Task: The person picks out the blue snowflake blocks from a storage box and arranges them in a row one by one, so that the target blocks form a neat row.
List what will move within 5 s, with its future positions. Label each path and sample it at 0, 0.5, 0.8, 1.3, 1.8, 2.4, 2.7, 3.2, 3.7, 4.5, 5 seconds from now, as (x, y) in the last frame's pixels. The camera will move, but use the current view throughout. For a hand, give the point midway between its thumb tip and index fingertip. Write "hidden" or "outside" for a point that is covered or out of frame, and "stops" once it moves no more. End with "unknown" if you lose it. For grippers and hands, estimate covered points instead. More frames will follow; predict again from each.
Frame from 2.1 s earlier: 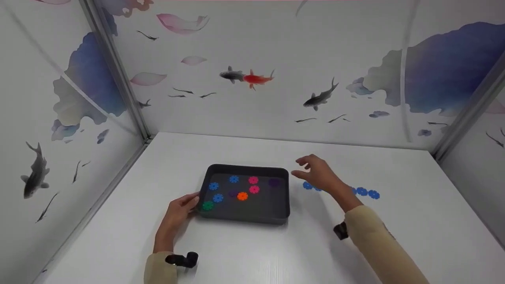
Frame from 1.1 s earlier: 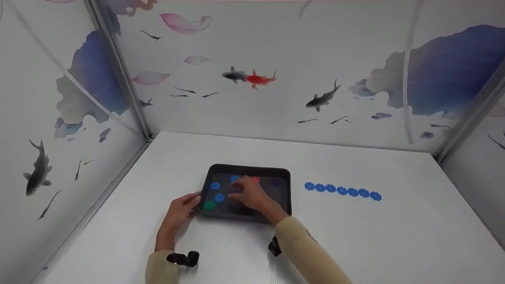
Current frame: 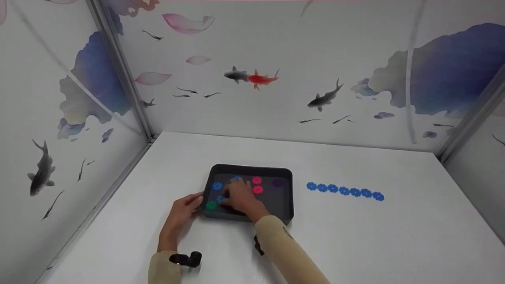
blue snowflake block: (221, 200) (221, 200) (222, 201) (225, 197) (234, 192) (269, 173) (291, 169) (325, 177) (363, 177) (390, 195) (390, 197)
right hand: (226, 199) (226, 199) (227, 201) (232, 199) (241, 193) (274, 175) (296, 172) (329, 178) (366, 179) (392, 199) (393, 201)

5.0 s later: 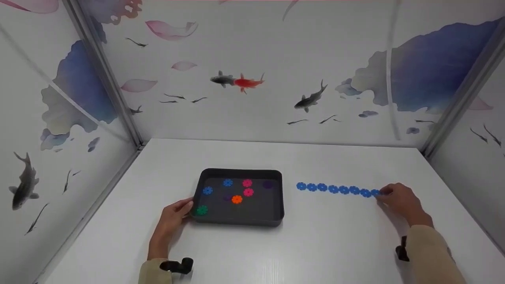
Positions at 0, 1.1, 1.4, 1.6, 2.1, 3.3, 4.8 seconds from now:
right hand: (380, 197) (320, 152) (292, 150) (276, 151) (241, 163) (213, 184) (213, 192)

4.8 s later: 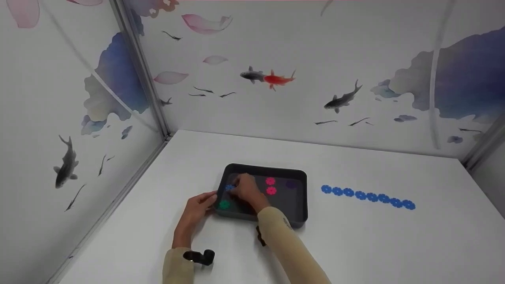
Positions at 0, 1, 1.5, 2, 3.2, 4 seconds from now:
blue snowflake block: (230, 188) (230, 187) (237, 181) (256, 176) (328, 178) (403, 192)
right hand: (235, 188) (236, 188) (242, 182) (261, 179) (331, 182) (404, 195)

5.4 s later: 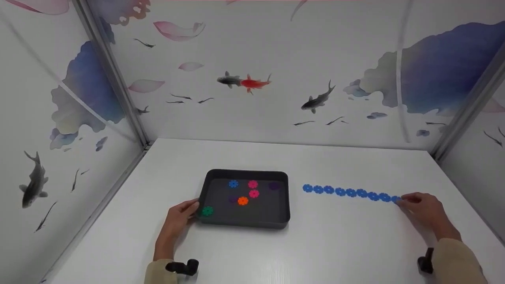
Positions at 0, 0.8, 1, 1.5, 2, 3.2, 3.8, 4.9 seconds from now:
right hand: (402, 200) (374, 167) (358, 161) (316, 157) (282, 160) (239, 180) (237, 182) (236, 185)

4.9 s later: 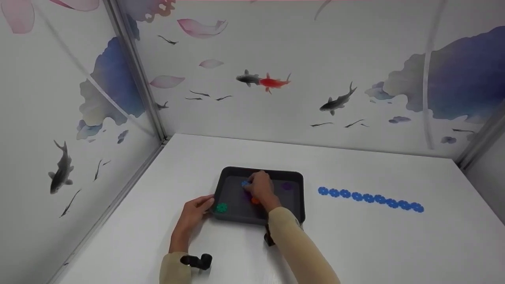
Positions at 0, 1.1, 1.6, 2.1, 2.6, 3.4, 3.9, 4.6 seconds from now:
blue snowflake block: (246, 185) (248, 179) (257, 172) (281, 168) (314, 172) (366, 183) (400, 193) (431, 208)
right hand: (250, 184) (254, 179) (262, 173) (285, 170) (317, 175) (369, 186) (403, 196) (434, 211)

